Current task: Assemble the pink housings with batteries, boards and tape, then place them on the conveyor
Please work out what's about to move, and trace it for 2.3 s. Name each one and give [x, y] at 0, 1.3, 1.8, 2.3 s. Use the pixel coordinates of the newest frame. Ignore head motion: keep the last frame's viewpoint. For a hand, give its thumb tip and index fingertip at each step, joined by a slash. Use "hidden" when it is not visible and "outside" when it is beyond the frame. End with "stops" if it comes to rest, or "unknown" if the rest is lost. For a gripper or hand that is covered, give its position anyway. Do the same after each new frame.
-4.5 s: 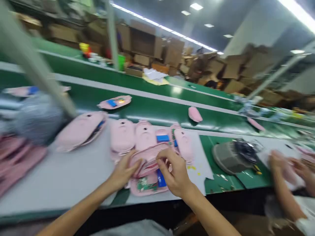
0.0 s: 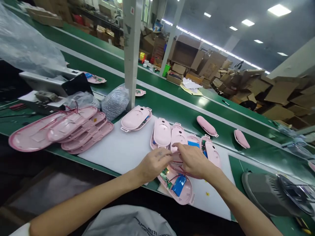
pink housing base with battery and board: [176, 184] [186, 165] stops
right hand: [182, 158]/[174, 148] [262, 148]/[253, 148] outside [273, 145]/[264, 147]

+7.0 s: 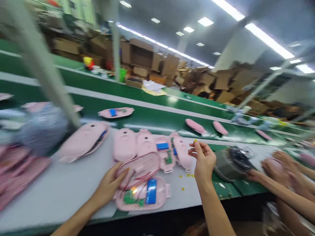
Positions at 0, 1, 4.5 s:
pink housing lid with wires: [139, 169] [126, 179] [177, 123]
pink housing base with battery and board: [116, 113] [116, 113] [143, 188]
small yellow tape piece: [195, 140] [121, 181] hidden
left hand: [125, 173]/[126, 168] [109, 188]/[122, 180] [130, 175]/[128, 170]
right hand: [181, 147]/[179, 148] [121, 192]/[123, 196] outside

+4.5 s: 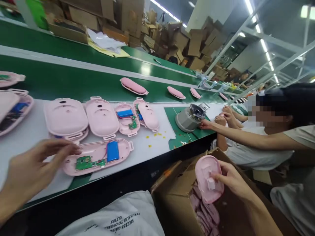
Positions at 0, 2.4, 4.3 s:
pink housing lid with wires: [210, 179] [99, 139] [83, 142]
left hand: [75, 149]/[75, 145] [82, 145]/[84, 141] [74, 145]/[76, 141]
right hand: [207, 171]/[204, 166] [162, 115]/[163, 117] [164, 119]/[164, 121]

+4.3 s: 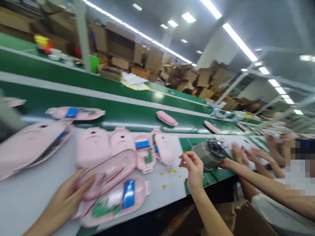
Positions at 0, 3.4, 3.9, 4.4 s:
pink housing lid with wires: [107, 174] [156, 120] stops
pink housing base with battery and board: [76, 113] [122, 208] [125, 205] hidden
left hand: [97, 174]/[98, 167] [116, 200]/[116, 200] [111, 191]/[108, 190] unknown

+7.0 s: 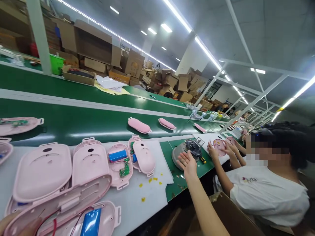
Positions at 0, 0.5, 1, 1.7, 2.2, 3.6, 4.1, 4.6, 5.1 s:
pink housing lid with wires: hidden [76, 204] [48, 226] [57, 229] [54, 223] [61, 205] [60, 205] [59, 206] [52, 223]
small yellow tape piece: hidden hidden hidden outside [30, 235] [36, 218] [36, 216] [35, 215] [31, 232]
right hand: [189, 151]/[185, 154] [169, 158]/[170, 159] [53, 223]/[60, 224] outside outside [181, 182]/[180, 175] [186, 149]/[183, 149] [172, 150]/[172, 152] outside

